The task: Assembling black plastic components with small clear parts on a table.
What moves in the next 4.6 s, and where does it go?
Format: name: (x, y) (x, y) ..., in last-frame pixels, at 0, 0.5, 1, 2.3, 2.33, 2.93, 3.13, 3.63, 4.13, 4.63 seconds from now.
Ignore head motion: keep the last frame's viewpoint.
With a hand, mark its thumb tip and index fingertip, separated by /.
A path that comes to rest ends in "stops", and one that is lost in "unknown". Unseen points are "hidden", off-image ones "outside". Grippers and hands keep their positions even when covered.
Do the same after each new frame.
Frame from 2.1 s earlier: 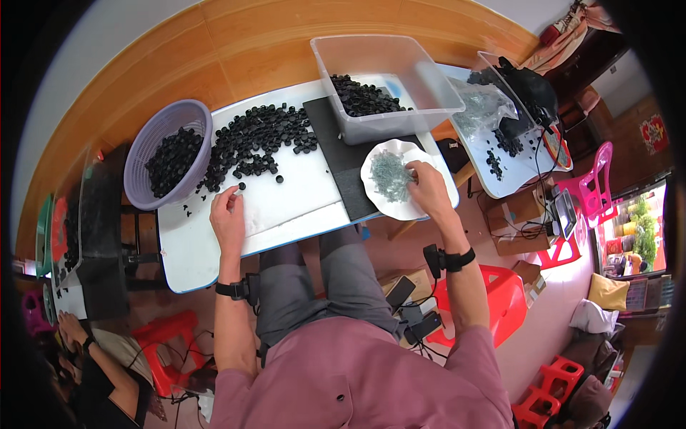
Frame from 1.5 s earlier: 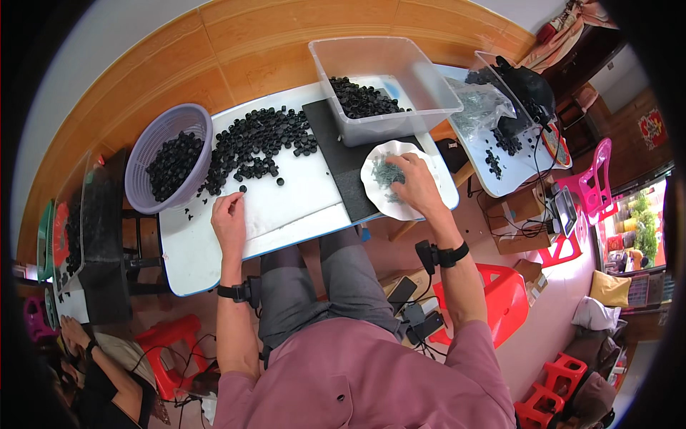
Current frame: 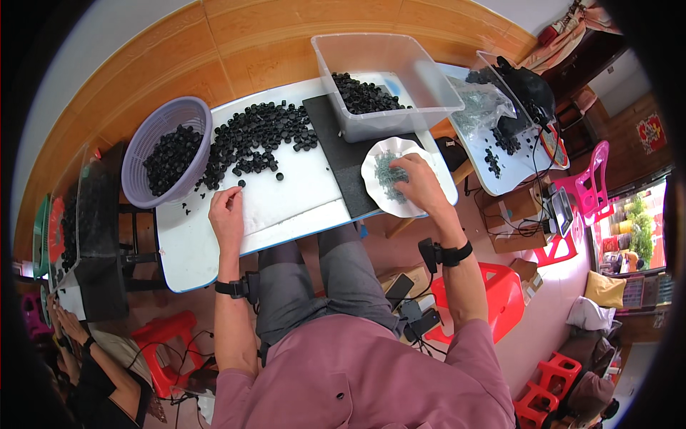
handful of small clear discs: (397, 172) (407, 169) (411, 168) (294, 162) stops
left hand: (239, 194)/(239, 190) (239, 194)/(240, 190) (238, 194)/(239, 189) (242, 192)/(242, 187) (242, 192)/(242, 187) (241, 193)/(241, 188) (237, 194)/(234, 185) (283, 271)/(286, 244) (352, 337)/(341, 282) (283, 320)/(318, 301)
right hand: (402, 179)/(395, 169) (409, 173)/(402, 163) (409, 173)/(405, 163) (334, 168)/(328, 159) (334, 170)/(328, 162) (303, 182)/(325, 198) (297, 195)/(296, 187) (372, 299)/(342, 273) (343, 325)/(306, 303) (374, 317)/(340, 301)

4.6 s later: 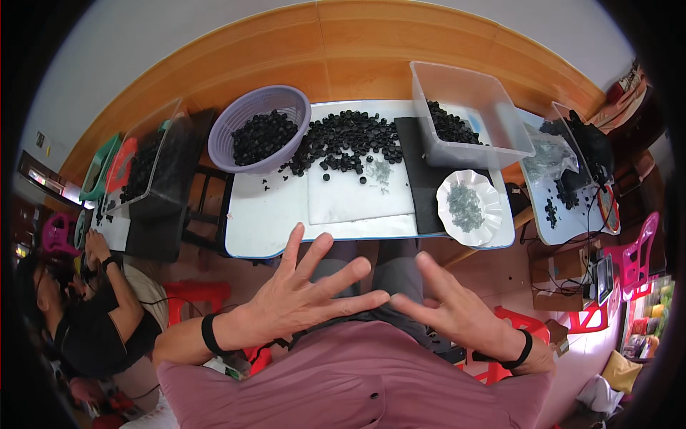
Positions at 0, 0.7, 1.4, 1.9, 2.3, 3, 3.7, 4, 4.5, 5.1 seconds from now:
left hand: (336, 303)/(379, 289) (286, 284)/(263, 294) (213, 255)/(216, 286) (286, 237)/(264, 203) (330, 213)/(323, 190) (360, 194)/(357, 185) (334, 171)/(336, 161) (338, 177)/(338, 169) stops
right hand: (417, 324)/(396, 296) (485, 323)/(525, 289) (530, 280)/(524, 298) (441, 237)/(469, 204) (406, 176)/(415, 195) (376, 190)/(378, 188) (384, 189)/(378, 178) (383, 189)/(377, 181) stops

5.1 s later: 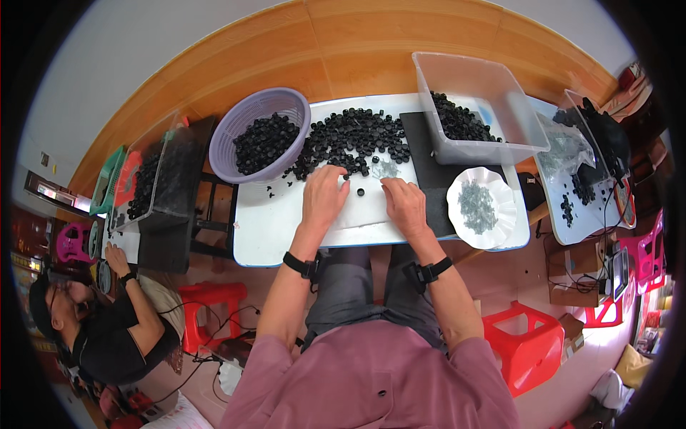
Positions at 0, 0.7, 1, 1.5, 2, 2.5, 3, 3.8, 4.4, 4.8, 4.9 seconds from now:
left hand: (347, 182)/(344, 171) (370, 204)/(366, 194) (372, 204)/(369, 193) (371, 202)/(368, 192) (371, 199)/(367, 191) (371, 203)/(369, 193) (333, 187)/(327, 177) (361, 198)/(356, 183) (369, 200)/(365, 190) stops
right hand: (387, 188)/(384, 182) (379, 193)/(380, 189) (375, 195)/(377, 191) (374, 197)/(375, 194) (379, 194)/(378, 189) (377, 198)/(374, 193) (384, 190)/(383, 185) (381, 191)/(381, 186) (378, 195)/(376, 189) stops

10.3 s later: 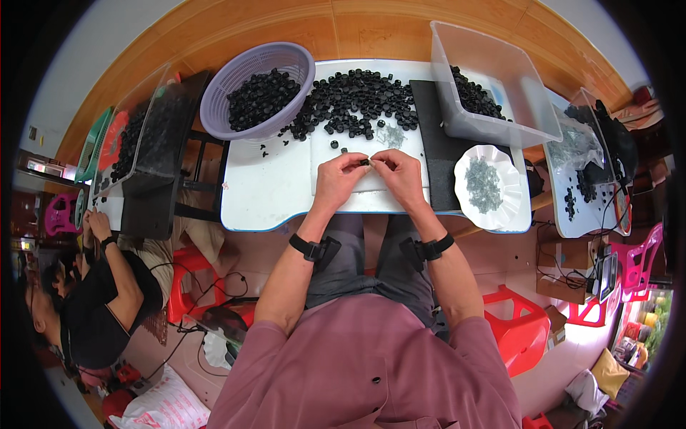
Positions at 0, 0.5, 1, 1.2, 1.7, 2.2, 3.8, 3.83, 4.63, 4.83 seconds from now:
left hand: (367, 168)/(364, 158) (368, 170)/(366, 160) (367, 168)/(366, 161) (367, 167)/(366, 160) (357, 160)/(355, 149) (422, 252)/(438, 252) (348, 158)/(345, 149) (348, 159)/(346, 151) (352, 163)/(351, 153) (354, 165)/(353, 155)
right hand: (373, 163)/(374, 158) (373, 165)/(373, 160) (374, 165)/(373, 160) (376, 162)/(375, 158) (380, 164)/(379, 161) (379, 164)/(379, 161) (403, 156)/(402, 151) (404, 157)/(402, 153) (378, 160)/(378, 157) (370, 161)/(370, 156)

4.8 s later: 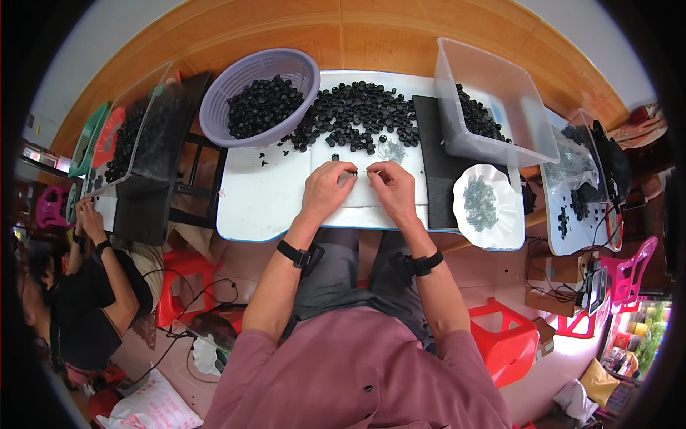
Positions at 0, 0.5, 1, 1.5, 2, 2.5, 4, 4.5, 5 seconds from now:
black plastic cap: (336, 157) (336, 157) (336, 157) (336, 157) (336, 157) (336, 157) (336, 157) (357, 165) (366, 169)
left hand: (353, 178)/(352, 169) (356, 178)/(355, 169) (357, 182)/(358, 172) (356, 183)/(357, 175) (357, 182)/(360, 175) (356, 180)/(357, 171) (332, 166)/(330, 147) (359, 171)/(352, 160) (364, 176)/(360, 164)

